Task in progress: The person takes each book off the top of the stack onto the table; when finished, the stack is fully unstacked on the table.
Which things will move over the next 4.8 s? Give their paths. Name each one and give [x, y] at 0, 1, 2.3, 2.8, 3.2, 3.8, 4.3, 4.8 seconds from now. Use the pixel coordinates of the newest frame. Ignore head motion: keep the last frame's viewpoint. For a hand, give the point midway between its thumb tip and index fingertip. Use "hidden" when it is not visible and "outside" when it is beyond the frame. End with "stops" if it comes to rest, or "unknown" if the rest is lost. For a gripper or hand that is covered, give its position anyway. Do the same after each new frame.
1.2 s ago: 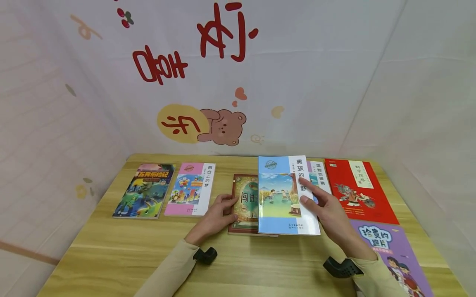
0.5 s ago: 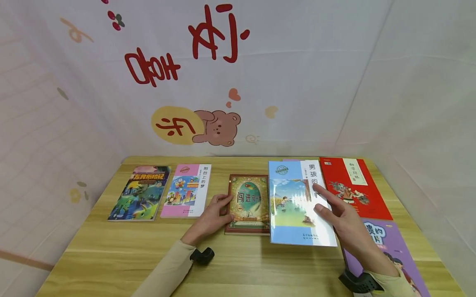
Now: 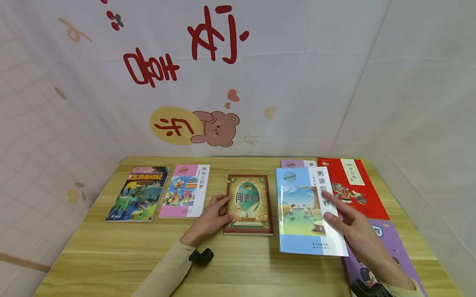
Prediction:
light blue book with white title strip: [309, 210] [318, 243] [315, 250] stops
right hand: [325, 203] [331, 238] [328, 245] [293, 217] [269, 209] [265, 211] [264, 214] unknown

